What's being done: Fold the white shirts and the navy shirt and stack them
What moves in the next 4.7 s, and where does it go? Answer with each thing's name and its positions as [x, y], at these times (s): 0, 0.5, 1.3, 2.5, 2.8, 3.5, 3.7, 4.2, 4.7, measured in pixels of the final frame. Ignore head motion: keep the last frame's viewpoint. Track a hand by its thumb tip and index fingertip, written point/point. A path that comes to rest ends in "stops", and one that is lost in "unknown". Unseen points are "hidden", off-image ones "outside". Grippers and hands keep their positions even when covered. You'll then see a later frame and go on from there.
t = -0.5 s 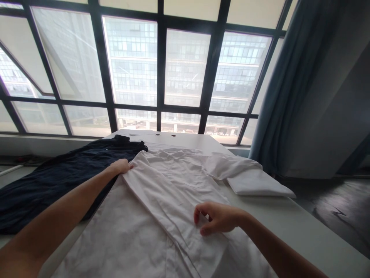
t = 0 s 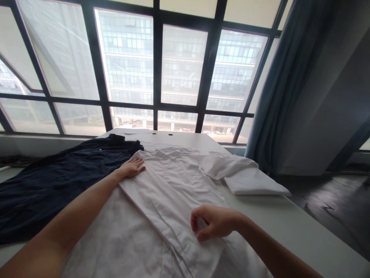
white button-up shirt: [165, 203] [165, 201] [165, 208] [162, 206] [161, 206] [162, 209] [161, 213] stops
left hand: [145, 167]/[145, 161] [146, 162]/[144, 157] [143, 182]/[141, 172] [145, 183]/[148, 176] [145, 183]/[148, 177] [158, 214]/[166, 192] [163, 199]/[162, 203] [143, 203]/[140, 184] [129, 213]/[135, 209]
right hand: [201, 244]/[194, 233] [170, 247]/[162, 211] unknown

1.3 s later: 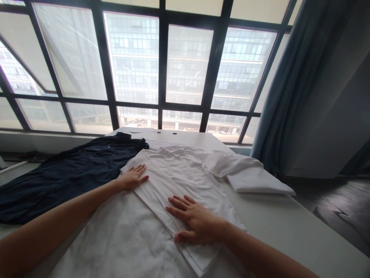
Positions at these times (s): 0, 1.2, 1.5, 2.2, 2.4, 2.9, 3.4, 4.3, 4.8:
left hand: [148, 178]/[146, 168] [151, 179]/[153, 172] [151, 179]/[153, 173] [162, 206]/[170, 186] [168, 193]/[167, 197] [149, 195]/[146, 179] [136, 203]/[142, 200] [142, 225]/[148, 211] [147, 215]/[157, 193]

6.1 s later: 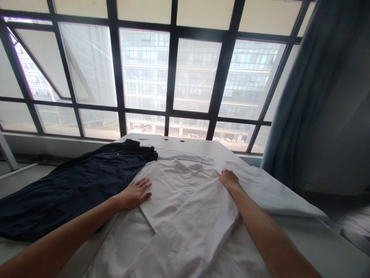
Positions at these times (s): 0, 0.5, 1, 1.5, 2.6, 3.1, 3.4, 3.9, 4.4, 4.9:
white button-up shirt: [179, 215] [180, 217] [181, 213] [182, 216] [185, 218] [189, 223] [187, 218] [204, 222] [210, 231] [189, 228]
left hand: [150, 194]/[151, 184] [160, 177]/[156, 174] [159, 171]/[158, 165] [168, 198]/[165, 185] [138, 200]/[135, 198] [133, 225]/[122, 226] unknown
right hand: [220, 174]/[222, 174] [202, 178]/[207, 172] [202, 175]/[206, 169] [189, 207]/[192, 193] [230, 200]/[236, 199] [245, 225]/[260, 227] [246, 223]/[252, 222] [251, 222]/[249, 214] [247, 223]/[244, 217] [204, 235]/[201, 231]

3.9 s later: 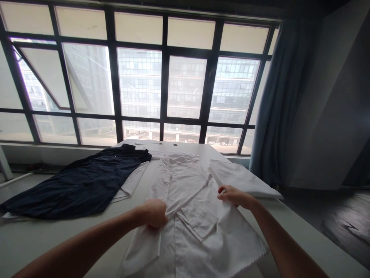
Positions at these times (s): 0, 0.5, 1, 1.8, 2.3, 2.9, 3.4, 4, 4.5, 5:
white button-up shirt: [186, 202] [187, 202] [173, 203] [173, 204] [177, 204] [176, 204] [176, 205] [177, 199] stops
right hand: [218, 198]/[219, 194] [212, 195]/[212, 194] [181, 205]/[180, 203] [183, 234]/[174, 230] [191, 231]/[186, 234] [175, 224]/[175, 221] [164, 254]/[154, 226] [166, 239]/[154, 224] [162, 242]/[154, 227] [161, 244]/[154, 230]

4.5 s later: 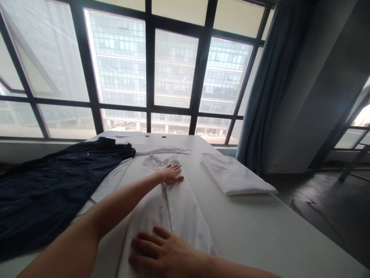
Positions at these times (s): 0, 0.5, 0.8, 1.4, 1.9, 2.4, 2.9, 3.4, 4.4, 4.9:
white button-up shirt: [165, 207] [165, 205] [165, 211] [167, 213] [166, 217] [166, 206] [167, 210] [166, 211] [164, 226] [161, 225]
left hand: [183, 177]/[182, 169] [182, 164]/[181, 159] [172, 175]/[172, 168] [171, 187]/[170, 176] unknown
right hand: outside/[130, 262] outside/[130, 267] outside/[126, 269] outside/[135, 240] outside outside [194, 198]/[192, 187] [197, 219]/[185, 195] [183, 210]/[194, 217] [182, 203]/[187, 208]

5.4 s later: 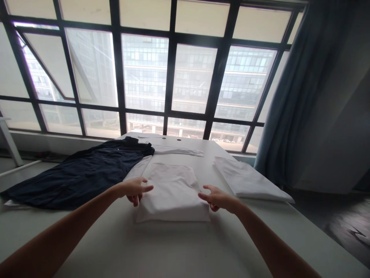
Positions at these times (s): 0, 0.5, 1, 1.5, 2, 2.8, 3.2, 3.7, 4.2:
white button-up shirt: [173, 192] [174, 193] [175, 180] [174, 183] [175, 183] [177, 215] [181, 232] [179, 220] [181, 222]
left hand: [155, 186]/[148, 183] [149, 209]/[152, 186] [176, 195]/[178, 187] [170, 195]/[169, 183] [165, 196]/[166, 185] [164, 198]/[163, 187] [169, 197]/[168, 183] [160, 187]/[160, 177] [150, 183]/[149, 182]
right hand: [196, 192]/[202, 186] [198, 214]/[196, 196] [182, 189]/[183, 177] [185, 190]/[191, 180] [188, 189]/[193, 183] [187, 192]/[190, 191] [185, 196]/[187, 185] [199, 183]/[204, 182] [200, 205]/[212, 211]

